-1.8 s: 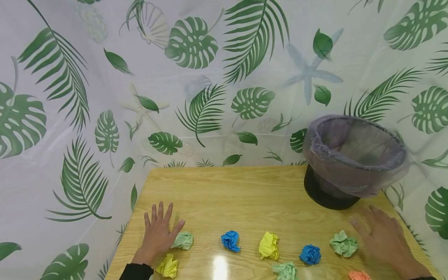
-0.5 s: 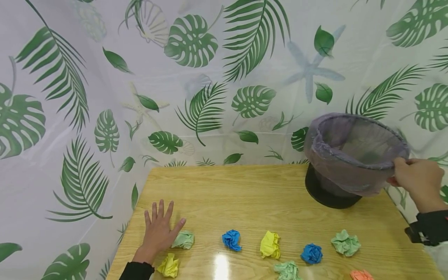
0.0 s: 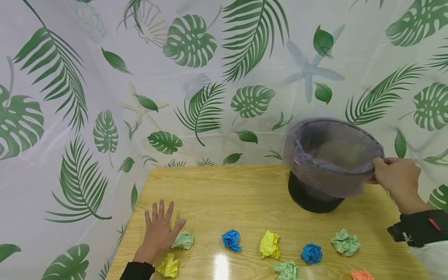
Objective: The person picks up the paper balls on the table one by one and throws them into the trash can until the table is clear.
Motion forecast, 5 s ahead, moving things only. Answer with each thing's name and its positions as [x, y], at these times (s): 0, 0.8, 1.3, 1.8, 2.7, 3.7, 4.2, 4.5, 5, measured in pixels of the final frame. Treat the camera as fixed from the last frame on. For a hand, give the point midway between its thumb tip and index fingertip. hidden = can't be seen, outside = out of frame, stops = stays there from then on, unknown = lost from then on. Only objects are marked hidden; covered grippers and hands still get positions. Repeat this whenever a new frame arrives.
black trash can with purple liner: [329, 163] [292, 165] [272, 163] [258, 163] [253, 162] stops
right hand: [372, 160] [332, 157] [309, 155] [292, 153] [299, 153] [317, 189] [325, 207] [327, 221] [331, 230]

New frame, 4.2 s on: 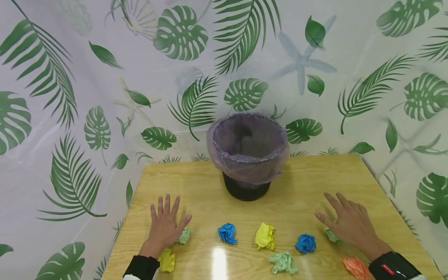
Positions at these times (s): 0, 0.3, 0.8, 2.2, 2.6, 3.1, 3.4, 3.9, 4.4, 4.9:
light green paper ball: [331, 234] [331, 234] [333, 229] [321, 191] [308, 160] [282, 135] [270, 132] [256, 140] hidden hidden
right hand: [319, 199] [320, 212] [324, 221] [315, 188] [304, 157] [281, 134] [271, 132] [259, 139] [256, 140] [267, 140]

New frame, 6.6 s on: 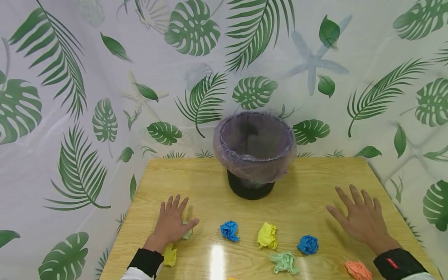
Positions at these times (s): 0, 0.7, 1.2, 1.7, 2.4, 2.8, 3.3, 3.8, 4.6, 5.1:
light green paper ball: [187, 232] [187, 228] [189, 226] [194, 201] [208, 160] [228, 145] [248, 139] hidden hidden hidden
left hand: [203, 203] [202, 220] [202, 220] [209, 195] [221, 156] [240, 142] [257, 137] [259, 141] [239, 144] [222, 157]
right hand: [330, 192] [327, 197] stops

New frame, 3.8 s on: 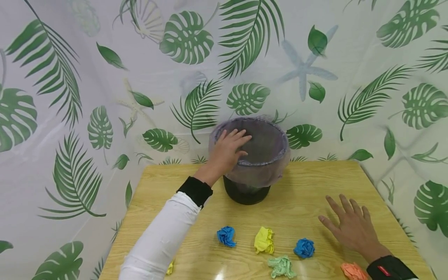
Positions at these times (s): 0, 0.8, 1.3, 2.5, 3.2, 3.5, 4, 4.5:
left hand: [254, 145] [234, 148] [218, 162] [198, 193] stops
right hand: [321, 201] [319, 202] [319, 201] [321, 202] [333, 213] [336, 228] [337, 242] [340, 250]

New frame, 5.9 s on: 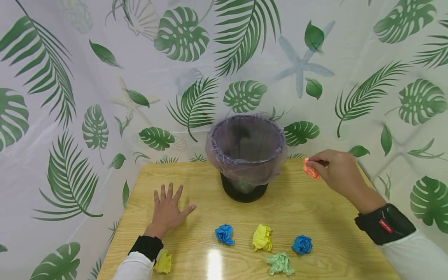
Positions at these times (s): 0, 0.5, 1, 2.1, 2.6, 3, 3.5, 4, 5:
orange paper ball: [311, 169] [281, 141] [260, 140] hidden hidden hidden hidden hidden hidden
right hand: [308, 162] [282, 137] [262, 140] [277, 148] [297, 166] [301, 186] [297, 209] [292, 230] [297, 231]

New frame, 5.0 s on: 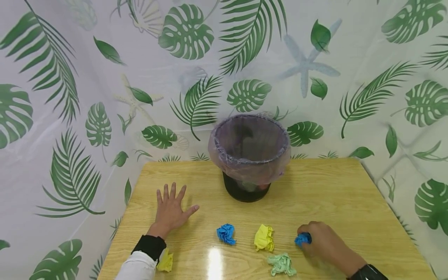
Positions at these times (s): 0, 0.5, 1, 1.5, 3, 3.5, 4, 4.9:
blue paper ball: [303, 239] [300, 199] [291, 156] [272, 142] hidden hidden hidden hidden
right hand: [299, 232] [296, 194] [290, 155] [272, 140] [287, 151] [303, 171] [302, 187] [300, 191]

